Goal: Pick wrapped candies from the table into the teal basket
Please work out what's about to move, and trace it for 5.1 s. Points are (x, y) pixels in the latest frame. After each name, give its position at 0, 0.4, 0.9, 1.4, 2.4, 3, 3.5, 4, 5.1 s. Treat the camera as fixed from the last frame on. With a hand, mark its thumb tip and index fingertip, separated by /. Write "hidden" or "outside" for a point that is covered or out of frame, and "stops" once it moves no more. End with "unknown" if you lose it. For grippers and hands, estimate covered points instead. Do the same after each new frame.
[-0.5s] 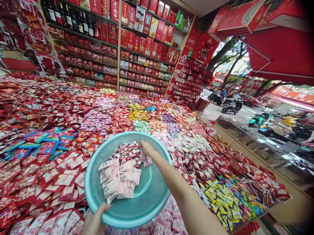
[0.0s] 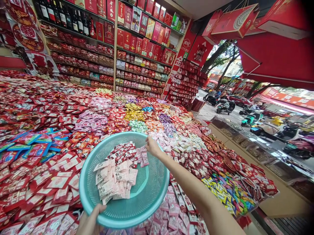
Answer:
small pink wrapped candy: hidden hidden hidden hidden (188, 197) (172, 195) (168, 193) (163, 189) (142, 160)
right hand: (147, 146)/(145, 142) (143, 155)/(145, 153) (162, 164)/(162, 161) (174, 200)/(172, 188) (185, 195)/(185, 192) (173, 197)/(173, 182) (172, 193)/(169, 187) (165, 186)/(163, 183) (141, 159)/(141, 158)

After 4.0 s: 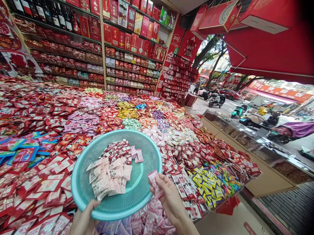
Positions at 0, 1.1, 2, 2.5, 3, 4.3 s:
small pink wrapped candy: (154, 180) (136, 156) (136, 156) (138, 163) stops
right hand: (156, 177)/(155, 175) (134, 155)/(135, 155) (142, 148)/(140, 146) (145, 161)/(142, 160) (143, 169)/(140, 162) (147, 160)/(147, 157)

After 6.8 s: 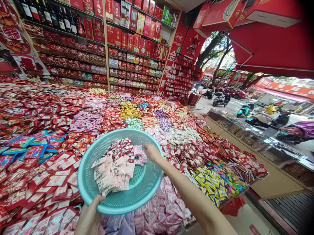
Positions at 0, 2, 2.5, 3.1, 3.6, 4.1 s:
right hand: (147, 151)/(144, 150) (146, 157)/(147, 153) (145, 160)/(145, 156) (153, 155)/(150, 154) (172, 202)/(168, 186) (173, 201)/(170, 187)

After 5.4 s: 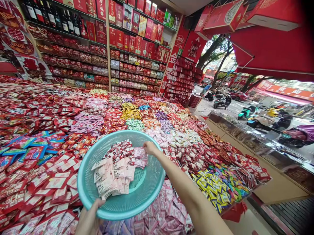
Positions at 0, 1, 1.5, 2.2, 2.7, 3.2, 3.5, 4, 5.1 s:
red and white candy packet: hidden (185, 189) (185, 191) (177, 198) (171, 201) (170, 202) (170, 203) (190, 188) (173, 205)
right hand: (146, 149)/(142, 147) (184, 192)/(188, 186) (185, 193)/(188, 188) (190, 182)/(186, 179) (184, 183)/(180, 181) (182, 181)/(179, 180) (181, 182)/(178, 181) (197, 185)/(198, 182) (177, 188)/(181, 177)

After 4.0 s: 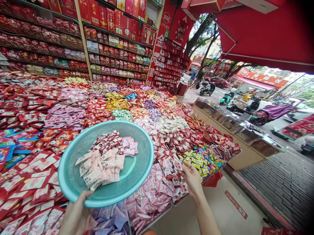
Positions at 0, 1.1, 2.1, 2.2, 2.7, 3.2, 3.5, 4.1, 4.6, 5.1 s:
red and white candy packet: (177, 168) (161, 184) (167, 181) (168, 181) (169, 181) (151, 178) (146, 178) (148, 181) (148, 176) (152, 174)
right hand: (182, 165)/(183, 162) (163, 170)/(168, 160) (165, 171)/(160, 164) (164, 169)/(159, 165) (164, 165)/(160, 166) (149, 172)/(146, 170) (143, 186)/(144, 167) (148, 175)/(143, 178) (147, 182)/(144, 173) (152, 179)/(150, 166)

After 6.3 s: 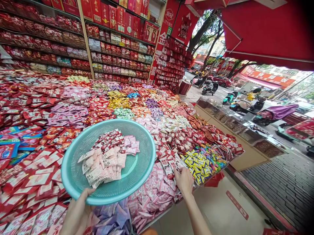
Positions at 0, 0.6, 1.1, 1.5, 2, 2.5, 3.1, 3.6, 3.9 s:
small pink wrapped candy: hidden hidden hidden (164, 175) (128, 139) (130, 140) hidden hidden hidden
right hand: (176, 169)/(180, 171) (171, 185)/(173, 181) (168, 187)/(170, 186) (162, 176)/(166, 177) (127, 142)/(132, 138) (137, 139)/(138, 136) (148, 179)/(149, 177) (139, 192)/(140, 178) (140, 194)/(140, 180)

